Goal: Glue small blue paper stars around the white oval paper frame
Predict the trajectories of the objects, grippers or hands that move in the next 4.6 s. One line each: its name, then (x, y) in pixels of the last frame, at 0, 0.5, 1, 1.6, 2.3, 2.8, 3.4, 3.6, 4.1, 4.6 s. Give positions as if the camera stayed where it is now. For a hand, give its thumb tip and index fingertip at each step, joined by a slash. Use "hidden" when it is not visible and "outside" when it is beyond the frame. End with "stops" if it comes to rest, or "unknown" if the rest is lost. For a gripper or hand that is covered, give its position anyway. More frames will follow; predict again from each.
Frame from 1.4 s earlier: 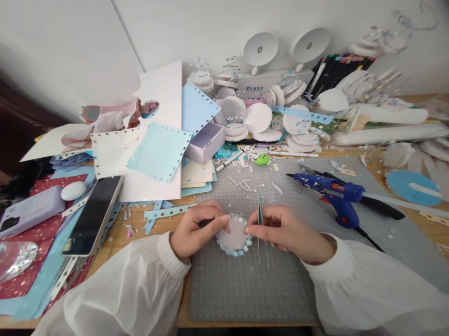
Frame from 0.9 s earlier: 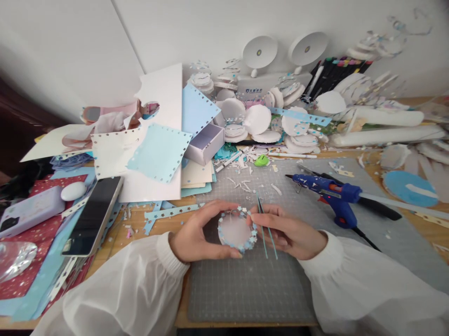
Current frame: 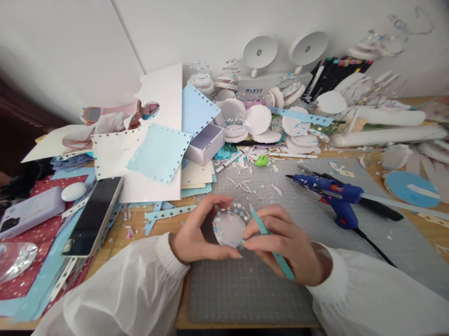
white oval paper frame with stars: (231, 229) (229, 234) (231, 235) (238, 238) (239, 251) (243, 257) stops
teal tweezers: (271, 242) (271, 238) (271, 239) (280, 193) (262, 189) (269, 194) (251, 188) (251, 188) (253, 188) (255, 187)
left hand: (238, 261)/(230, 201) (235, 266)/(230, 204) (234, 268)/(229, 210) (236, 273)/(241, 218) (240, 300)/(249, 234) (233, 244)/(237, 223) (230, 227)/(231, 227) (230, 226)/(230, 227) (229, 220)/(229, 224) (229, 220)/(229, 224)
right hand: (253, 245)/(247, 247) (256, 240)/(248, 244) (255, 242)/(247, 245) (289, 192)/(272, 180) (249, 183)/(250, 178) (250, 187)/(255, 184) (243, 183)/(241, 179) (244, 183)/(241, 180) (244, 183)/(245, 179) (243, 181)/(244, 178)

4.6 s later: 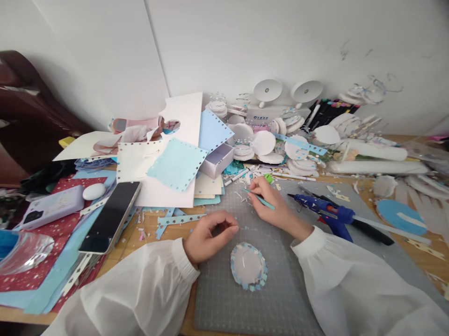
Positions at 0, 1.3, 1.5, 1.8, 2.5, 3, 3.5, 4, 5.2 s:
teal tweezers: (262, 201) (277, 233) (277, 237) (278, 236) (276, 234) (279, 234) (248, 243) (220, 251) (223, 258)
blue hot glue gun: (328, 211) (328, 211) (328, 211) (328, 211) (328, 211) (328, 211) (328, 211) (328, 211) (291, 221)
small blue paper star: hidden (238, 217) (239, 223) (239, 226) (241, 230) (242, 222) (234, 217) (227, 211) (237, 225)
left hand: (239, 228)/(238, 233) (241, 227)/(237, 231) (240, 227)/(239, 230) (239, 227)/(238, 232) (241, 233)/(241, 236) (241, 232)/(242, 236) (233, 220)/(218, 239) (229, 223)/(224, 242) (237, 237)/(214, 244)
right hand: (252, 194)/(253, 192) (264, 227)/(269, 226) (264, 232)/(270, 230) (265, 230)/(271, 228) (263, 228)/(266, 225) (265, 226)/(272, 225) (227, 235)/(224, 243) (332, 258)/(340, 257) (277, 229)/(282, 219)

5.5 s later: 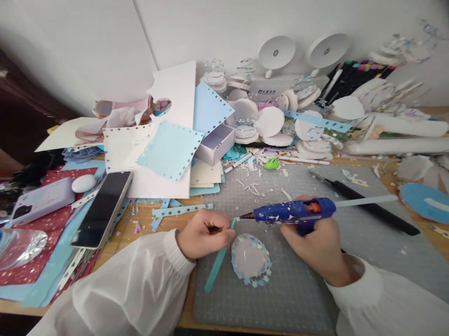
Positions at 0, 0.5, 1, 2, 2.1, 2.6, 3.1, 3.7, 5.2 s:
teal tweezers: (220, 256) (220, 257) (220, 257) (220, 253) (222, 253) (229, 252) (289, 205) (274, 215) (270, 214)
blue hot glue gun: (298, 213) (301, 214) (296, 216) (348, 197) stops
small blue paper star: (236, 218) (236, 220) (235, 218) (226, 211) (224, 210) (241, 217) (258, 225) (252, 237) (251, 237)
left hand: (236, 232)/(210, 238) (234, 232)/(209, 237) (235, 233)/(209, 238) (229, 221)/(223, 241) (230, 220)/(223, 241) (224, 207)/(205, 232) (247, 249)/(238, 256) (250, 259)/(243, 264) (248, 256)/(244, 260)

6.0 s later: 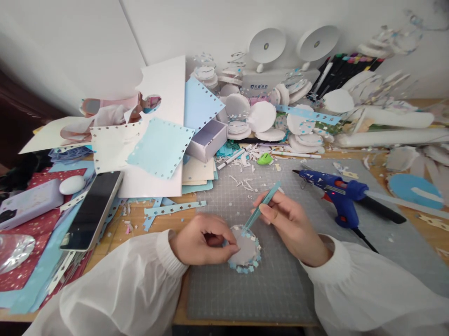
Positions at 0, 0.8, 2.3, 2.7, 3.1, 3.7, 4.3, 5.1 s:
white oval paper frame with stars: (243, 248) (242, 248) (235, 223) (234, 223) (234, 226) (234, 229) (236, 229) (237, 232)
teal tweezers: (261, 207) (261, 208) (270, 213) (270, 213) (268, 218) (268, 220) (271, 217) (271, 215)
left hand: (240, 249)/(236, 255) (240, 249)/(235, 255) (228, 217)/(224, 225) (229, 221)/(224, 230) (226, 217)/(221, 229) (227, 215)/(222, 228) (227, 217)/(233, 218) (228, 221)/(228, 225)
right hand: (261, 204)/(255, 203) (258, 208)/(255, 208) (243, 220)/(246, 226) (242, 223)/(247, 228) (240, 231)/(251, 237) (240, 235)/(252, 239) (244, 227)/(254, 234) (245, 225)/(255, 231)

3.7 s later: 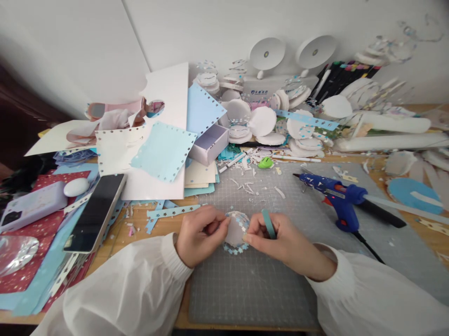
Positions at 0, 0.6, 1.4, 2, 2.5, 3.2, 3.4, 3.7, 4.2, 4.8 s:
white oval paper frame with stars: (236, 232) (238, 233) (239, 235) (240, 227) (234, 227) (233, 224) (232, 224) (232, 227) (235, 227) (236, 241)
teal tweezers: (269, 224) (272, 220) (272, 218) (278, 220) (278, 220) (284, 219) (287, 219) (294, 219) (297, 207) (305, 191)
left hand: (229, 219)/(224, 232) (229, 221)/(235, 222) (229, 224)/(230, 229) (239, 244)/(236, 209) (245, 254)/(240, 207) (239, 245)/(236, 204) (237, 244)/(236, 205) (238, 248)/(238, 205) (240, 253)/(239, 209) (235, 226)/(240, 225)
right hand: (242, 239)/(254, 242) (245, 231)/(256, 238) (247, 229)/(257, 235) (253, 218)/(261, 227) (255, 208)/(248, 219) (263, 198)/(255, 213) (270, 193)/(258, 207) (286, 187)/(274, 197) (309, 177)/(292, 193) (290, 186)/(297, 185)

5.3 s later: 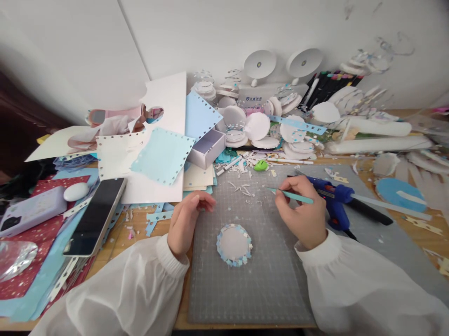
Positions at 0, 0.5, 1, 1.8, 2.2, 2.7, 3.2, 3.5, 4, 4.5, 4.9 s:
teal tweezers: (291, 195) (274, 219) (270, 217) (273, 208) (277, 200) (282, 200) (273, 196) (271, 196) (276, 258) (235, 328) (181, 326)
small white paper star: hidden (234, 216) (231, 222) (238, 213) (244, 201) (250, 198) (242, 198) (239, 199) (221, 215) (200, 234) (180, 253)
left hand: (198, 196)/(214, 204) (233, 228)/(237, 219) (231, 225)/(232, 225) (229, 225)/(231, 228) (232, 229)/(233, 228) (222, 211)/(226, 212) (209, 199)/(220, 207) (210, 199)/(221, 210) (238, 248)/(246, 261) (223, 272)/(234, 296) (181, 276)/(187, 310)
right hand: (277, 194)/(280, 192) (264, 216)/(274, 219) (261, 216)/(269, 215) (267, 207)/(277, 207) (273, 199)/(281, 196) (276, 199)/(283, 194) (269, 194)/(276, 192) (266, 195)/(272, 193) (281, 280)/(283, 304) (291, 315)/(270, 320) (382, 281)/(392, 268)

